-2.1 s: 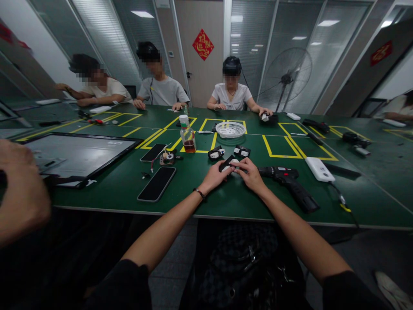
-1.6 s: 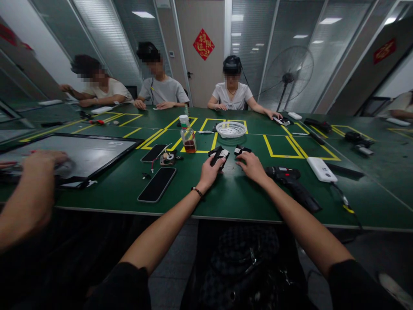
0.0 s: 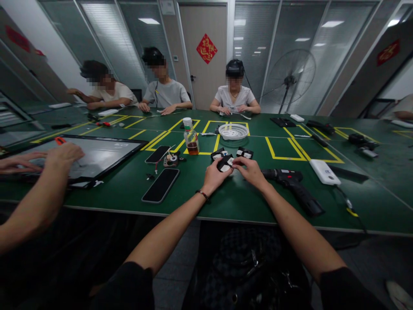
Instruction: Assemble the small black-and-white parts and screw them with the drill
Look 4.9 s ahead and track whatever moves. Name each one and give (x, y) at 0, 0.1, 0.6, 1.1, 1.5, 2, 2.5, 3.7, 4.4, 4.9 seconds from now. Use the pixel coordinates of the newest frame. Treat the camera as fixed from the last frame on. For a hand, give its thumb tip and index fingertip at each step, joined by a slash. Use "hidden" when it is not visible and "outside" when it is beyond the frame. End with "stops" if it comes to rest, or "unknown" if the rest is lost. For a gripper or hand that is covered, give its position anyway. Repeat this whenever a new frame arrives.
left hand: (232, 169)/(225, 159) (232, 170)/(225, 159) (233, 171)/(225, 159) (233, 171)/(225, 159) (232, 170)/(225, 158) (232, 171)/(225, 158) (234, 170)/(227, 159) (230, 164)/(232, 164) stops
right hand: (236, 166)/(233, 163) (236, 166)/(233, 164) (237, 168)/(233, 166) (236, 170)/(232, 169) (237, 169)/(232, 168) (236, 168)/(235, 169) (236, 166)/(242, 160) (235, 165)/(234, 167) (235, 166)/(237, 168) (236, 164)/(240, 168)

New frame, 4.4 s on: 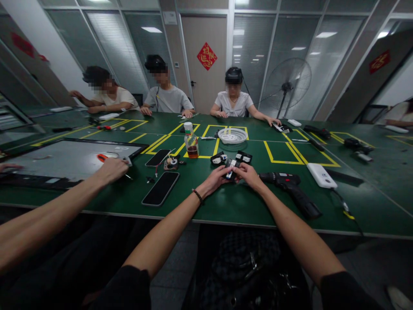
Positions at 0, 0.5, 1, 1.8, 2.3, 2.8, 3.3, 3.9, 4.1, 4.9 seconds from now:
small black-and-white part: (231, 169) (230, 172) (234, 169) (232, 174) (240, 170) (265, 154) (263, 160) stops
small black-and-white part: (244, 158) (244, 158) (244, 158) (244, 158) (244, 158) (244, 158) (247, 157) (247, 155) (240, 156) (236, 170)
left hand: (230, 168)/(233, 169) (230, 167)/(233, 170) (226, 164)/(232, 168) (230, 168)/(231, 172) (239, 170)/(237, 166) (244, 160)/(246, 147) (246, 160)/(247, 155) (250, 153)/(248, 152) (241, 155)/(241, 152) (237, 172)/(239, 173)
right hand: (234, 169)/(236, 171) (236, 168)/(239, 171) (239, 165)/(237, 168) (235, 168)/(237, 170) (244, 172)/(244, 167) (266, 156)/(269, 152) (265, 163)/(267, 157) (264, 154)/(265, 144) (250, 154)/(251, 145) (241, 167)/(239, 157)

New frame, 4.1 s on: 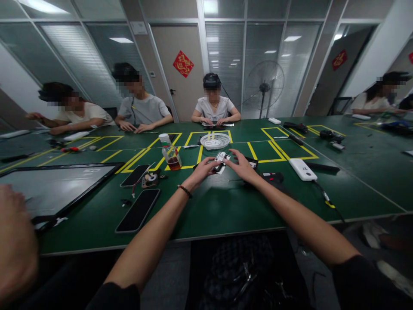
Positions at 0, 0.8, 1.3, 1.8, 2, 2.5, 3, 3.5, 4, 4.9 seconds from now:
small black-and-white part: (220, 163) (216, 179) (210, 176) (207, 174) (206, 176) (205, 174) (208, 175) stops
black cordless drill: (272, 180) (272, 180) (270, 184) (284, 172) (280, 181) (259, 187) stops
left hand: (220, 162)/(220, 159) (217, 181)/(221, 181) (212, 177)/(213, 175) (208, 176)/(209, 175) (209, 177)/(209, 175) (211, 180)/(205, 174) (212, 182)/(205, 175) stops
right hand: (228, 161)/(229, 150) (220, 176)/(218, 165) (273, 192)/(281, 192) (280, 187)/(280, 179) (283, 189)/(274, 184) (261, 193)/(256, 192) (261, 197)/(256, 194) stops

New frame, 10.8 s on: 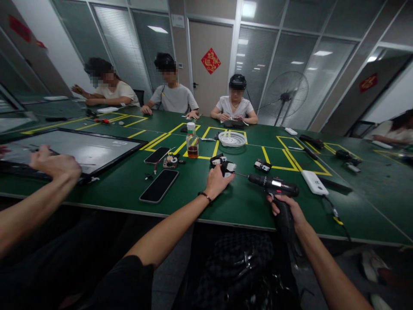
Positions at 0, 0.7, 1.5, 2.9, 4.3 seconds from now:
right hand: (277, 196)/(273, 198) (278, 196)/(273, 198) (279, 195)/(273, 197) (287, 189)/(289, 197) (246, 185)/(245, 187)

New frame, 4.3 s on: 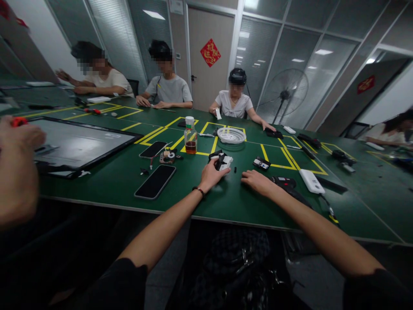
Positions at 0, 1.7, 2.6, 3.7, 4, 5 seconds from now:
tiny black plastic piece: (235, 170) (233, 165) (237, 169) (237, 195) (237, 195) (236, 192)
left hand: (229, 169)/(220, 160) (229, 168)/(222, 162) (233, 171)/(227, 164) stops
right hand: (245, 183)/(244, 185) (237, 167)/(235, 167) (237, 167)/(236, 166) (246, 181)/(243, 182) (245, 193)/(239, 191) (241, 193)/(240, 194)

